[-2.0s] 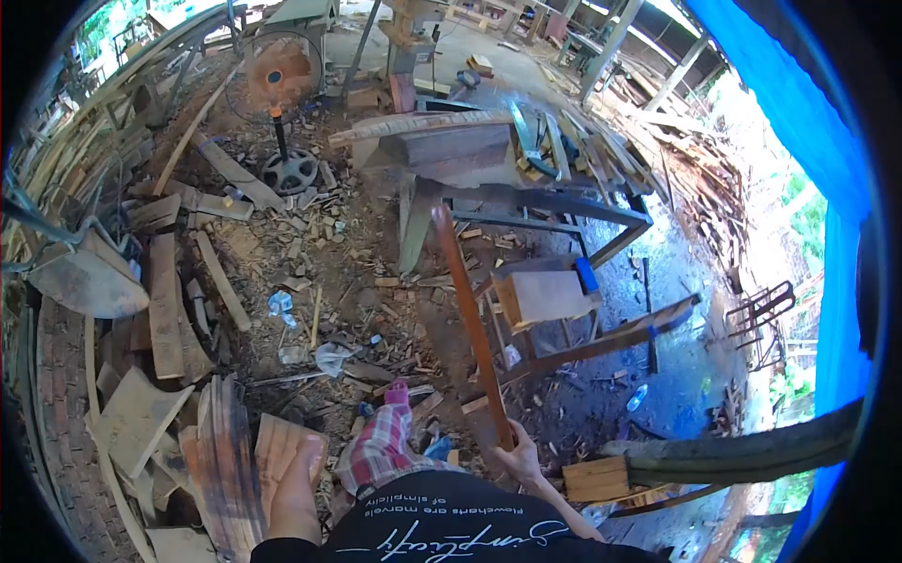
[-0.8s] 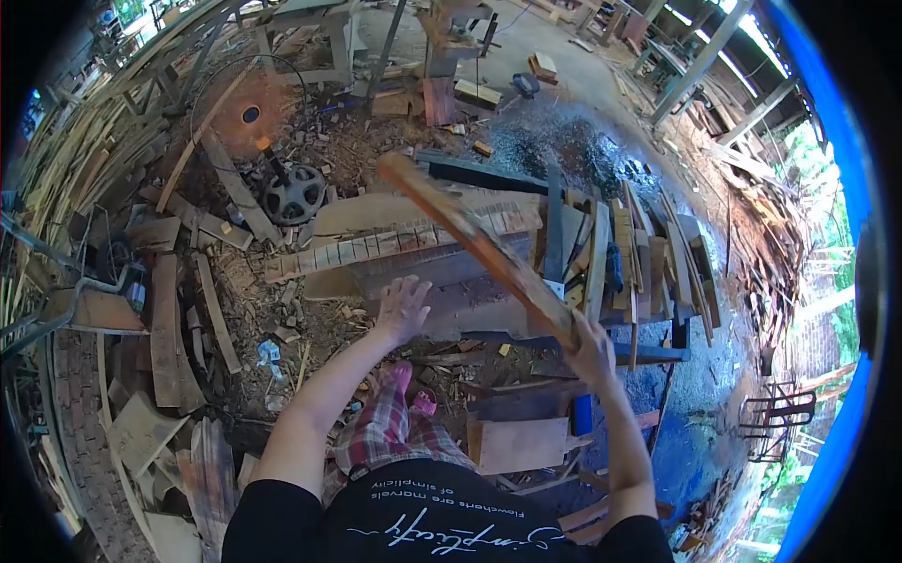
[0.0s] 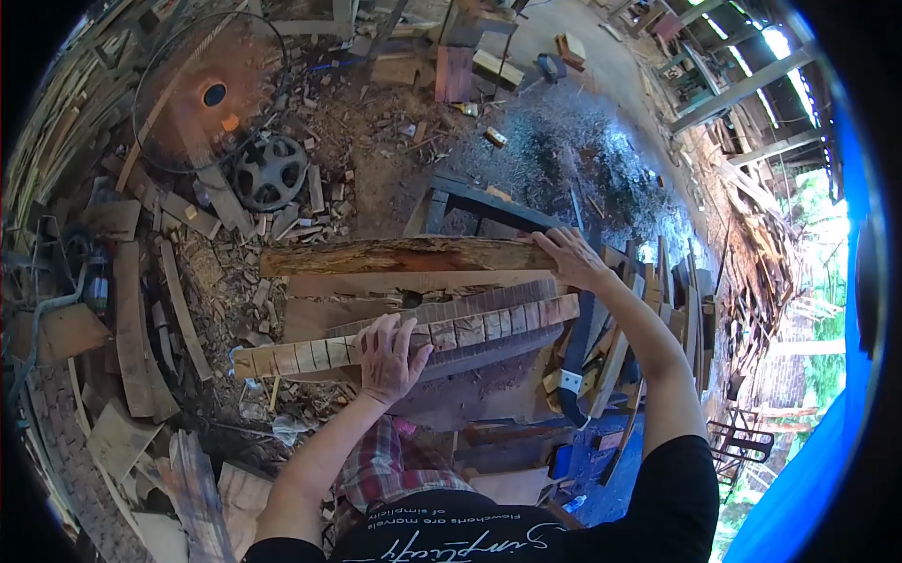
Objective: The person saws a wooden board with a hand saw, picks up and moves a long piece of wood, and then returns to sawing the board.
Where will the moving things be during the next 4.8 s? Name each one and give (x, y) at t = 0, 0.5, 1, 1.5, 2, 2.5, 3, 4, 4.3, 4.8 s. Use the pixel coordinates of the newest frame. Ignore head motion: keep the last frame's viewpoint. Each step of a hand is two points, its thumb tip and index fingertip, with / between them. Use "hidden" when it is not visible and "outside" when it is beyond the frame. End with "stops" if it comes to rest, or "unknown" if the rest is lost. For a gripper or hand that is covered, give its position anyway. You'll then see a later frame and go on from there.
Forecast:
long reddish-brown plank with rough bark edge: (411, 255) (431, 271) stops
pale wooden board with dark cross lines: (411, 339) (428, 335) (442, 334) (433, 327) (422, 331) (396, 328) (400, 326) (409, 325) stops
hand saw with black handle and white collar: (579, 335) (579, 335) (580, 332) (589, 346) (556, 345) (519, 352) (512, 365) (505, 357) (512, 381) (506, 367)
left hand: (428, 347)/(411, 320) (428, 346)/(416, 322) (442, 353)/(424, 318) (415, 358)/(402, 326) (534, 305)/(521, 283) (502, 294)/(485, 289) (500, 288)/(483, 291) stops
right hand: (553, 266)/(536, 234) (551, 266)/(532, 243) (569, 385)/(589, 369) (574, 409)/(582, 410) (558, 425)/(553, 429) (532, 429)/(533, 425) (524, 432)/(526, 430) (523, 424)/(521, 423) (536, 436)/(529, 431) (524, 425)/(521, 417)

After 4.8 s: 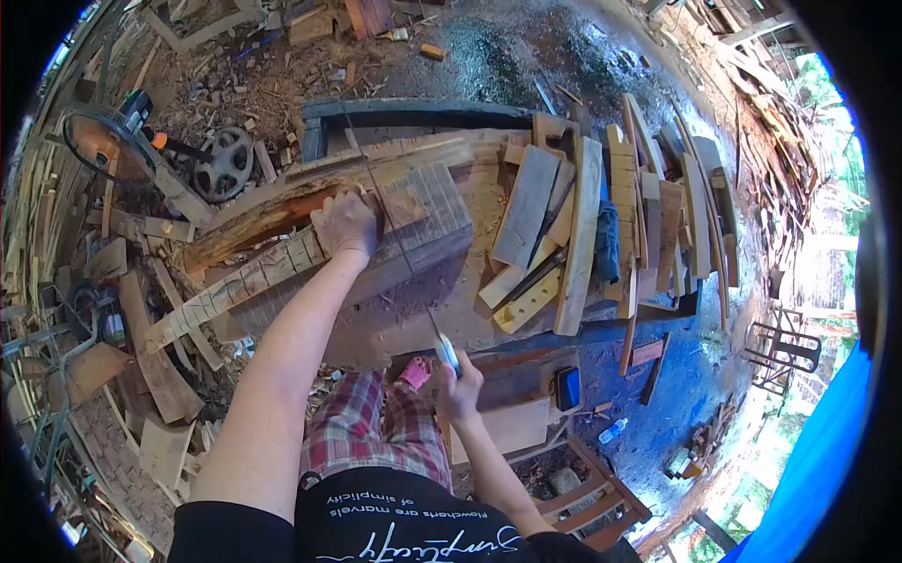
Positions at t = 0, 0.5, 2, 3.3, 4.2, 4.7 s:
hand saw with black handle and white collar: (419, 286) (403, 257) (426, 298) (407, 265) (401, 254) (406, 261)
right hand: (436, 356)/(440, 345) (431, 332)/(435, 329) (453, 370)/(454, 366) (434, 336)/(440, 335) (423, 327)/(429, 325) (430, 335)/(431, 330)

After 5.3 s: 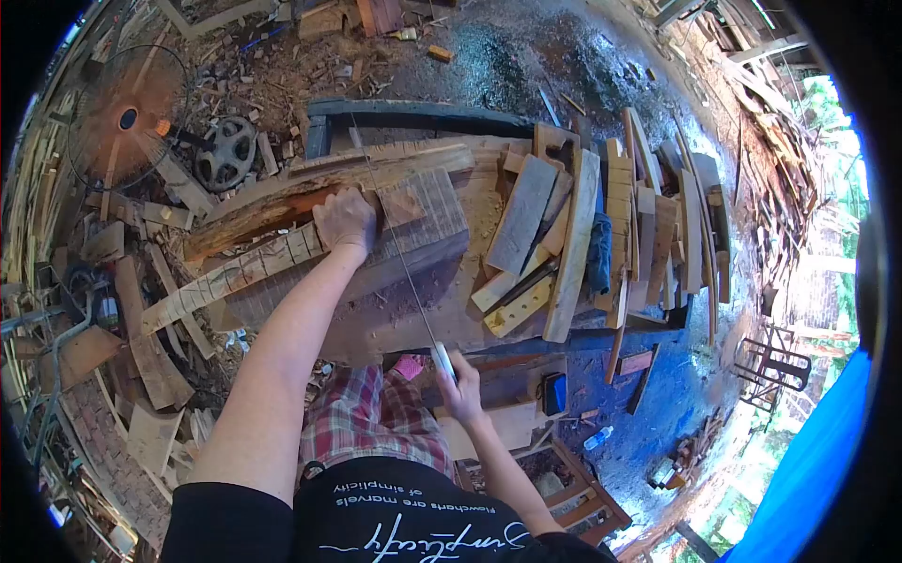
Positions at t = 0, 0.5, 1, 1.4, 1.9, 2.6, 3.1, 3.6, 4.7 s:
hand saw with black handle and white collar: (417, 298) (406, 269) (399, 251) (406, 265) (398, 254) (417, 315) (414, 299) (400, 273) (404, 201)
left hand: (362, 192)/(357, 204) (364, 191)/(356, 202) (363, 189)/(355, 200) (366, 191)/(356, 199) (365, 190)/(354, 199) (364, 188)/(355, 194) (364, 189)/(355, 193) (366, 187)/(357, 193) (368, 191)/(365, 187)
right hand: (436, 356)/(436, 352) (428, 336)/(425, 332) (420, 321)/(422, 322) (424, 328)/(423, 322) (419, 318)/(421, 313) (441, 367)/(438, 361) (438, 350)/(437, 347) (423, 326)/(426, 325) (407, 289)/(412, 281)

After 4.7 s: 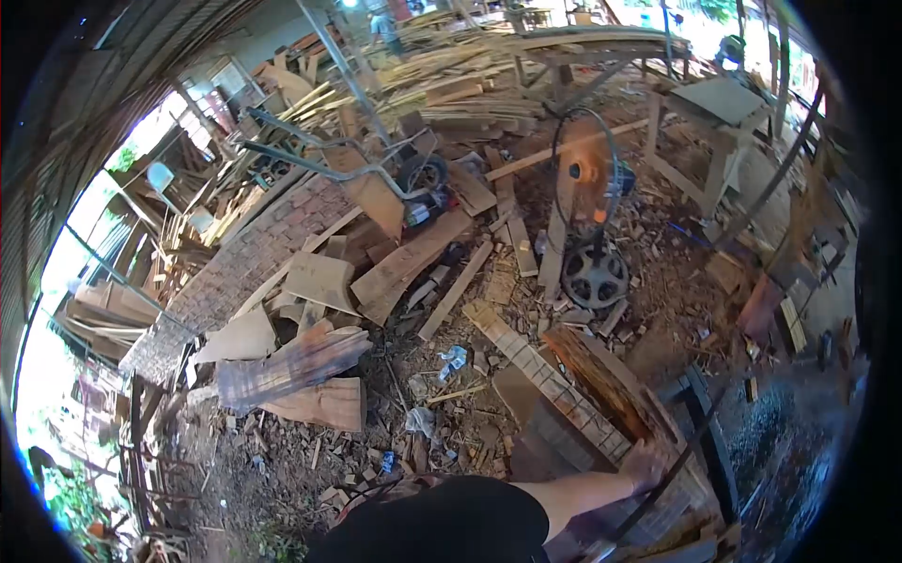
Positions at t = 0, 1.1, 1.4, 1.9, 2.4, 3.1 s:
pale wooden board with dark cross lines: (571, 404) (566, 409) (568, 404) (585, 398) (592, 419) (592, 419)
hand saw with black handle and white collar: (660, 488) (614, 522) (598, 527) (659, 558) (650, 554) (650, 554)
left hand: (659, 462)/(659, 456) (652, 462)/(643, 460) (661, 460)/(653, 456) (670, 466)/(667, 453) (638, 532)/(645, 525) (406, 506)/(427, 507)
right hand: (612, 534)/(609, 529) (595, 548)/(592, 545) (566, 561)/(569, 560) outside outside (446, 523)/(451, 507)

